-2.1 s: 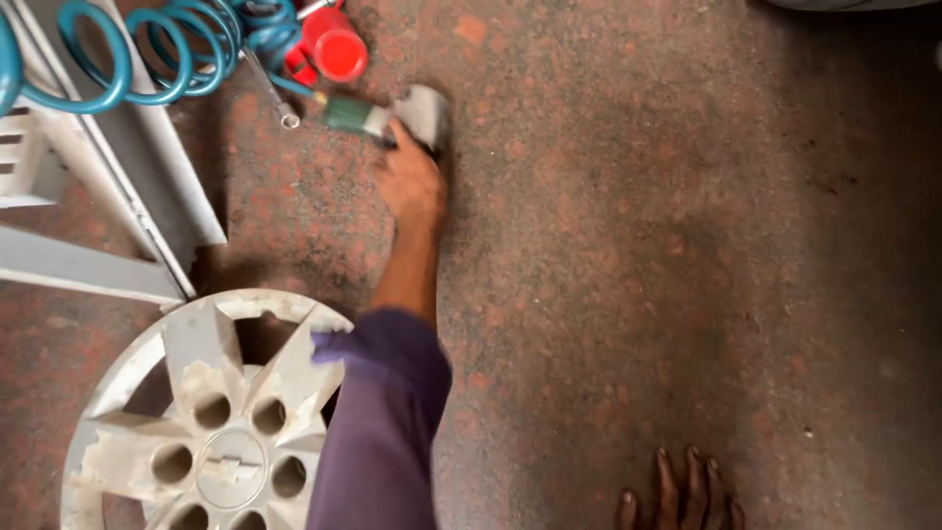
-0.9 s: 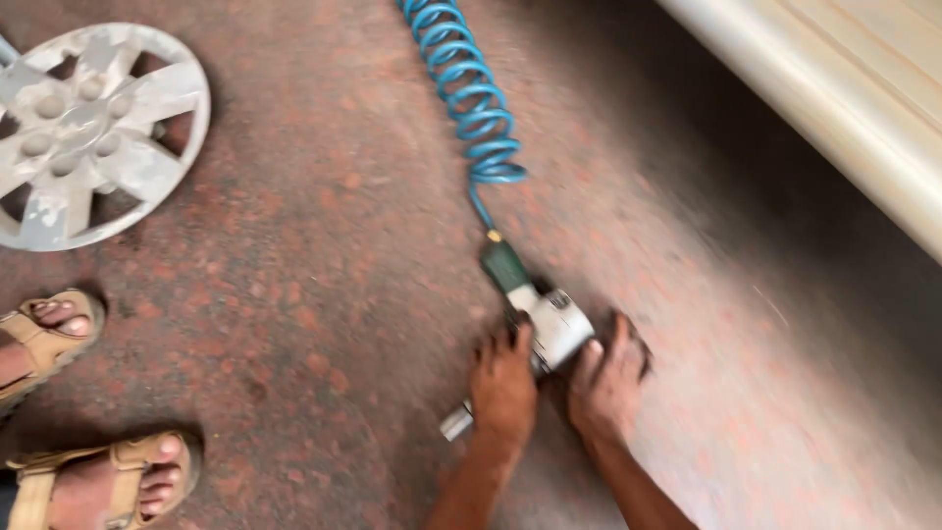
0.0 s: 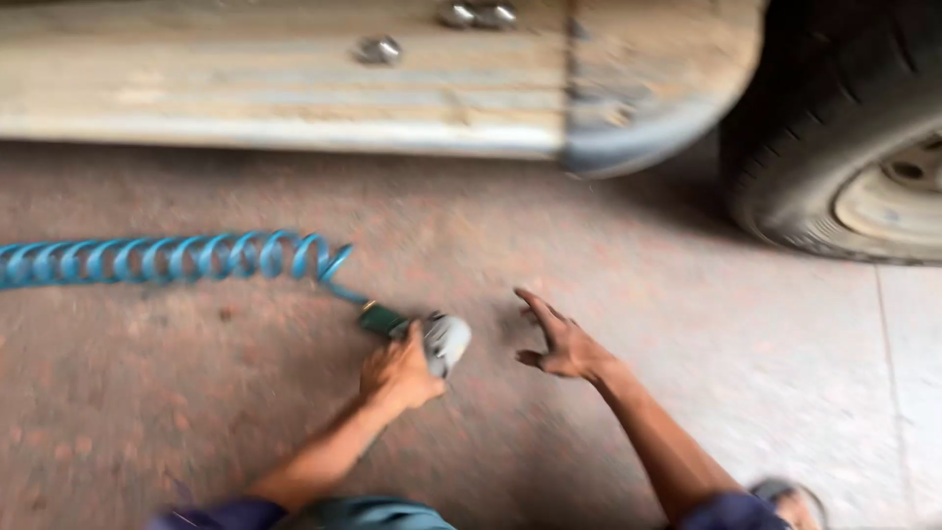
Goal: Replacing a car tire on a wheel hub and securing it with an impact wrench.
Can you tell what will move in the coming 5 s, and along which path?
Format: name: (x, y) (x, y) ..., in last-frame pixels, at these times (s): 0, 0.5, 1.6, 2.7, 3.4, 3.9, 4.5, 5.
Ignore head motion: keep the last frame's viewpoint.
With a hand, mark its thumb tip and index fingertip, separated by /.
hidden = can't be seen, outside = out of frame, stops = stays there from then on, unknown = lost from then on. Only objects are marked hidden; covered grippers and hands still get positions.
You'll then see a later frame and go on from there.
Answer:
pneumatic impact wrench with blue coiled hose: (433, 340) (681, 369) (861, 319) (834, 287) (799, 259) (796, 253) (782, 253) (790, 253)
left hand: (438, 381)/(402, 318) (706, 434)/(603, 326) (933, 205)/(913, 224) (894, 176)/(865, 197) (855, 144)/(838, 171) (849, 145)/(835, 171) (846, 140)/(834, 165) (857, 137)/(843, 162)
right hand: (510, 358)/(513, 289) (566, 411)/(525, 351) (764, 335)/(764, 332) (753, 300)/(748, 297) (725, 283)/(738, 267) (732, 280)/(749, 260) (711, 290)/(723, 263) (721, 283)/(736, 259)

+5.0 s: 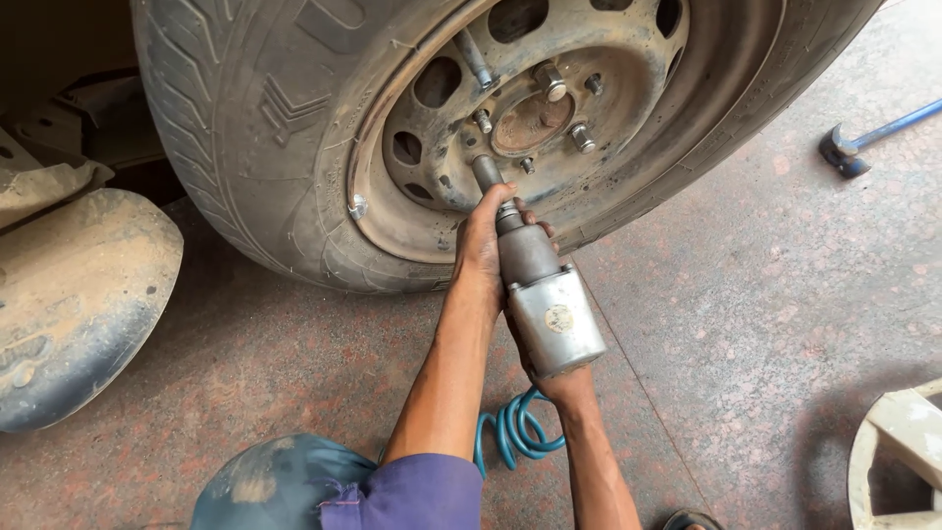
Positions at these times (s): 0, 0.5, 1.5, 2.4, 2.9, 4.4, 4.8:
pneumatic impact wrench with blue coiled hose: (542, 290) (636, 273) (635, 258) (684, 269) (632, 236) (662, 221) (572, 272)
left hand: (510, 184)/(519, 205) (579, 167)/(608, 184) (592, 147)/(612, 175) (594, 150)/(642, 165) (574, 92)/(612, 128) (601, 92)/(624, 122) (499, 181)/(540, 191)
right hand: (522, 331)/(519, 306) (585, 312)/(585, 317) (591, 300)/(596, 304) (619, 313)/(622, 313) (591, 274)/(608, 235) (603, 283)/(611, 277) (546, 323)/(554, 290)

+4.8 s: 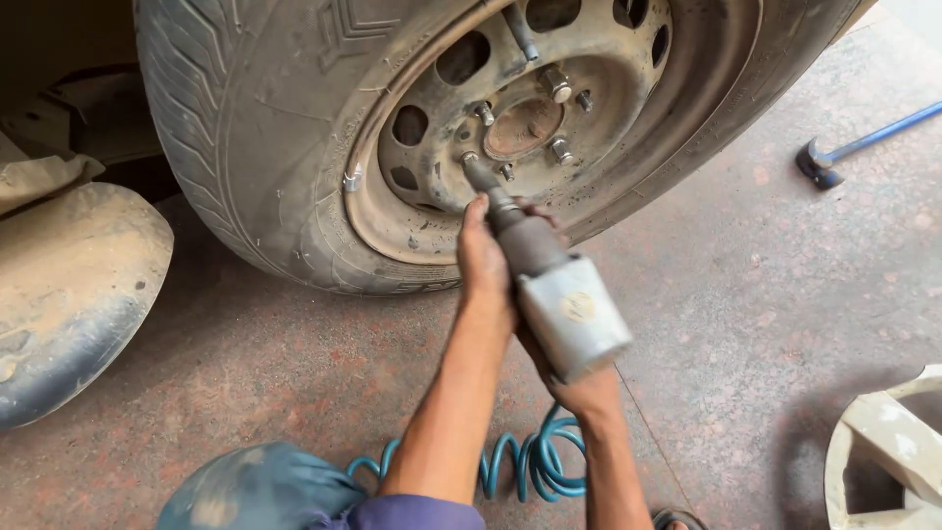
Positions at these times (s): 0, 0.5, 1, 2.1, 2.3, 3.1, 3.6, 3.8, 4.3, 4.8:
pneumatic impact wrench with blue coiled hose: (555, 287) (528, 296) (535, 291) (589, 306) (590, 296) (582, 309) (661, 280) (674, 256) (658, 256) (605, 262)
car wheel with dusty tire: (508, 121) (506, 125) (509, 128) (498, 142) (497, 144) (503, 146) (508, 128) (508, 128) (514, 133) (525, 116)
left hand: (485, 195)/(526, 206) (482, 184)/(520, 213) (490, 179)/(509, 209) (535, 213)/(568, 234) (550, 204)/(568, 231) (550, 211)/(556, 228) (594, 163)/(624, 177) (592, 140)/(624, 160) (600, 129)/(623, 157) (514, 145)/(559, 155)
right hand: (529, 337)/(537, 304) (509, 332)/(522, 294) (508, 333)/(515, 306) (556, 346)/(563, 322) (554, 347)/(557, 328) (546, 349)/(549, 330) (605, 334)/(611, 317) (616, 301)/(624, 291) (611, 306)/(613, 292) (564, 318)/(576, 284)

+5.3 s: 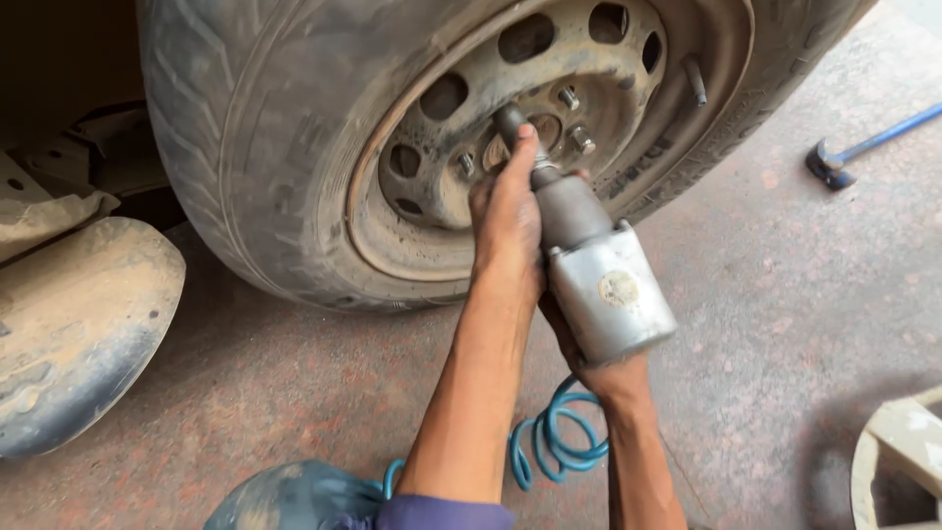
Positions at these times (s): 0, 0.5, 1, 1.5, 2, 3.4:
pneumatic impact wrench with blue coiled hose: (595, 262) (553, 316) (561, 329) (644, 286) (627, 284) outside
car wheel with dusty tire: (503, 135) (501, 147) (511, 153) (504, 139) (498, 144) (527, 170)
left hand: (525, 131)/(546, 153) (486, 213)/(516, 230) (499, 216)/(526, 235) (587, 177)/(600, 199) (567, 173)/(595, 194) outside
right hand: (548, 309)/(563, 277) (538, 355)/(540, 329) (543, 365)/(543, 335) (602, 321)/(606, 320) (583, 320)/(586, 320) (476, 416)/(472, 398)

